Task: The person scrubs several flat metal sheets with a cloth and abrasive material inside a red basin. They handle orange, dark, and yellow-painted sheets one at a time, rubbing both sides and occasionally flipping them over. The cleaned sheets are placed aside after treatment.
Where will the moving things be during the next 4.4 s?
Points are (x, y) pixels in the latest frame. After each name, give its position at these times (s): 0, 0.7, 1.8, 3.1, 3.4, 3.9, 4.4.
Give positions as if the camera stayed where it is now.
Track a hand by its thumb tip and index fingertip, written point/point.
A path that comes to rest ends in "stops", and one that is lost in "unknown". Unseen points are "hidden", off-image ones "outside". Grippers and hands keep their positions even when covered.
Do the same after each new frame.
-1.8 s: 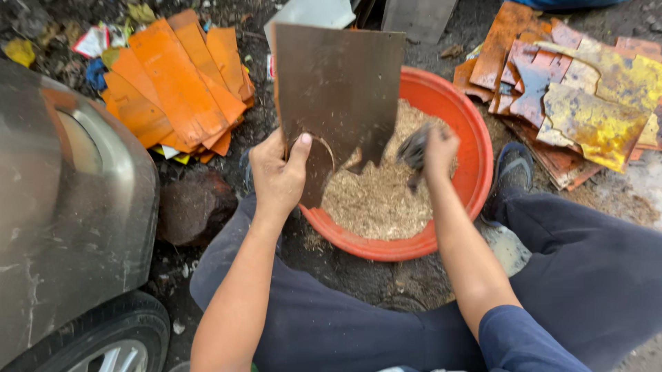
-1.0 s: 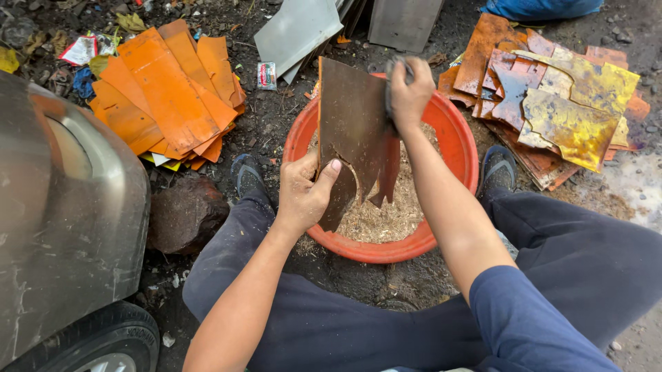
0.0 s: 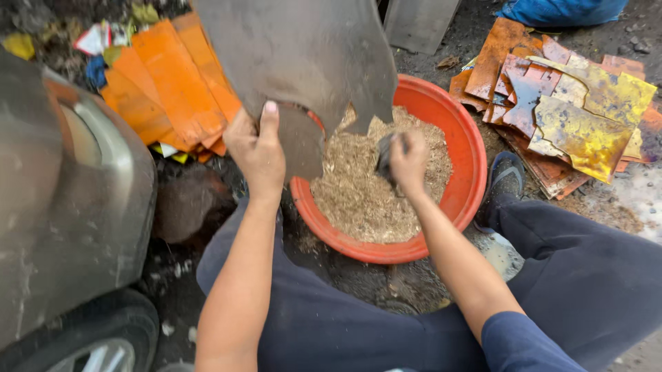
orange sheet with dark back: (300, 62) (301, 64) (323, 88) (394, 91) (390, 87) (330, 72) (337, 92)
gray cloth rag: (387, 158) (346, 167) (406, 79) (376, 177) (397, 169) (405, 151) (379, 83)
left hand: (274, 99)/(273, 117) (280, 98)/(292, 98) (296, 119)/(302, 117) (366, 133)/(326, 92) (321, 133)/(326, 131) (308, 116)/(317, 127) (324, 138)/(329, 138)
right hand: (394, 130)/(395, 131) (350, 154)/(355, 150) (417, 55)/(418, 59) (390, 145)/(383, 144) (405, 141)/(396, 126) (422, 111)/(405, 112) (387, 69)/(387, 56)

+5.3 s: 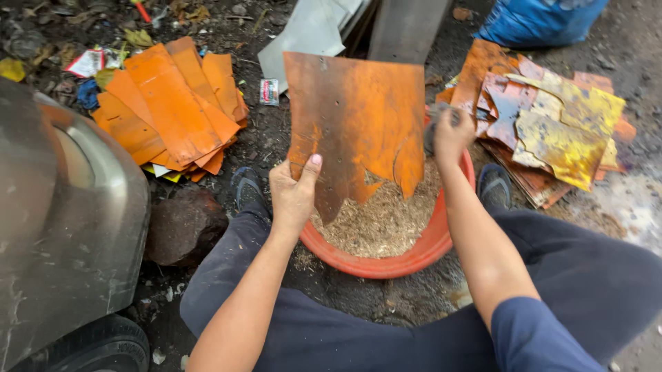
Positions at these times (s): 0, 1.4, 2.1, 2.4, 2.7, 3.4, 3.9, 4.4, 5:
orange sheet with dark back: (355, 124) (351, 128) (342, 116) (327, 105) (277, 93) (179, 88) (163, 92) stops
gray cloth rag: (434, 129) (381, 97) (409, 114) (333, 152) (427, 114) (441, 107) (403, 119) (237, 148) (187, 204)
left hand: (316, 155)/(320, 158) (318, 166)/(318, 181) (303, 135)/(307, 155) (280, 129)/(294, 141) (233, 120)/(245, 124) (193, 131)/(198, 118) (351, 130)/(347, 115) (249, 170)/(233, 159) (208, 220)/(183, 219)
right hand: (448, 103)/(449, 104) (381, 83)/(382, 82) (416, 86)/(414, 86) (330, 144)/(337, 143) (427, 90)/(437, 94) (463, 80)/(469, 80) (427, 85)/(428, 88) (376, 145)/(373, 140) (462, 152)/(459, 153)

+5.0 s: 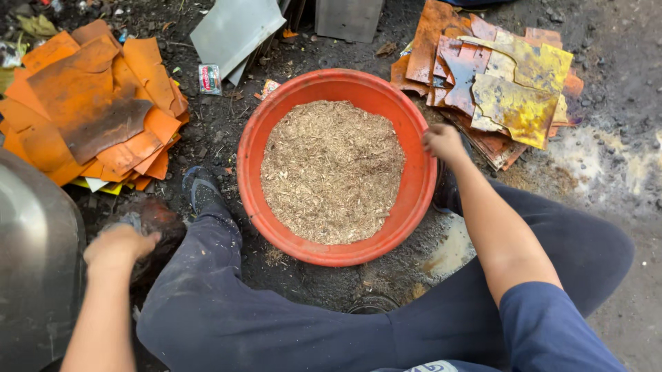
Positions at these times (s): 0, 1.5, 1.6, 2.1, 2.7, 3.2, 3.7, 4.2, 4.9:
gray cloth rag: (128, 225) (112, 234) stops
stained yellow sheet: (522, 91) (522, 47) (497, 32) (323, 105) (307, 112) (301, 139) (299, 156) (302, 154) (293, 178)
left hand: (161, 235)/(132, 237) (332, 204)/(334, 176) (314, 190)/(314, 158) (252, 121)/(220, 118) (271, 138)/(262, 111) (285, 147)/(277, 140) (293, 135)/(286, 134) (286, 140)/(286, 142) (284, 137)/(282, 139)
right hand: (426, 133)/(422, 134) (522, 108)/(537, 94) (505, 101)/(523, 81) (404, 119)/(400, 103) (367, 127)/(380, 110) (341, 196)/(360, 177) (304, 127)/(305, 121) (331, 166)/(340, 145) (301, 150)/(300, 141)

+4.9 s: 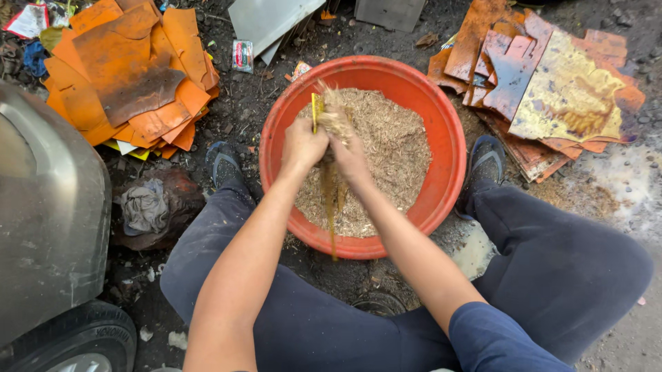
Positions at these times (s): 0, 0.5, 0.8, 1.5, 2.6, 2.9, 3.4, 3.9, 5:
stained yellow sheet: (327, 165) (330, 143) (326, 123) (300, 65) (346, 140) (352, 142) (368, 134) (354, 114) (343, 122)
left hand: (321, 122)/(319, 124) (319, 132)/(315, 134) (308, 119)/(312, 113) (279, 101)/(283, 92) (340, 150)/(341, 156) (347, 159)/(349, 161) (352, 166)/(355, 168) (331, 144)/(335, 137) (323, 136)/(314, 124)
right hand: (335, 137)/(335, 127) (330, 153)/(332, 136) (322, 160)/(324, 132) (346, 164)/(354, 143) (358, 72)/(365, 47) (376, 77)/(380, 53) (398, 68)/(396, 59) (379, 206)/(385, 182) (345, 201)/(351, 177)

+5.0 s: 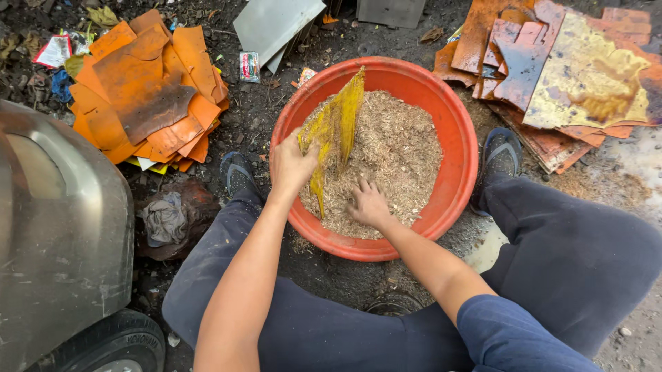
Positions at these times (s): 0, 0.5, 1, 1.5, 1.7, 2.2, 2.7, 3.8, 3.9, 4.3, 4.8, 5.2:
stained yellow sheet: (336, 126) (346, 118) (348, 116) (342, 126) (346, 133) (366, 110) (339, 118) (354, 163) (354, 165) (343, 164) (347, 165) (349, 161)
left hand: (316, 141)/(308, 130) (333, 110)/(323, 100) (330, 115)/(323, 108) (328, 151)/(324, 148) (331, 153)/(328, 151) (322, 135)/(322, 118) (304, 132)/(301, 126) (334, 195)/(325, 197) (334, 196)/(325, 199) (314, 176)/(305, 170) (318, 177)/(313, 174) (316, 176)/(312, 176)
right hand: (347, 203)/(353, 178) (348, 214)/(350, 181) (352, 194)/(354, 189) (345, 152)/(351, 139) (350, 148)/(340, 143) (385, 179)/(400, 167) (359, 223)/(385, 188) (327, 170)/(329, 146) (324, 171)/(323, 149) (325, 159)/(326, 142) (341, 128)/(344, 109) (363, 126)/(371, 107)

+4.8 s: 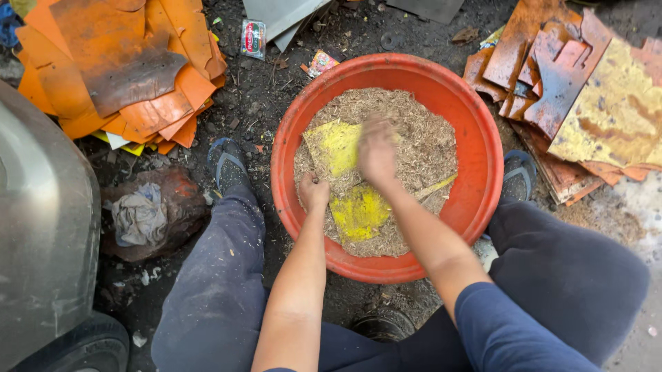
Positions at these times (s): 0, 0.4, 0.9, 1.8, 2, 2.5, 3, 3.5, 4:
left hand: (322, 179)/(316, 173) (321, 177)/(315, 175) (323, 180)/(312, 177) (322, 182)/(323, 173) (325, 179)/(323, 173) (327, 171)/(325, 171) (329, 166)/(324, 171) (329, 166)/(331, 179) (311, 163)/(320, 167)
right hand: (366, 134)/(373, 112) (390, 136)/(403, 115) (387, 151)/(395, 132) (336, 175)/(329, 157) (371, 162)/(373, 142) (394, 155)/(397, 129) (404, 145)/(409, 125) (401, 137)/(409, 118) (358, 132)/(359, 108)

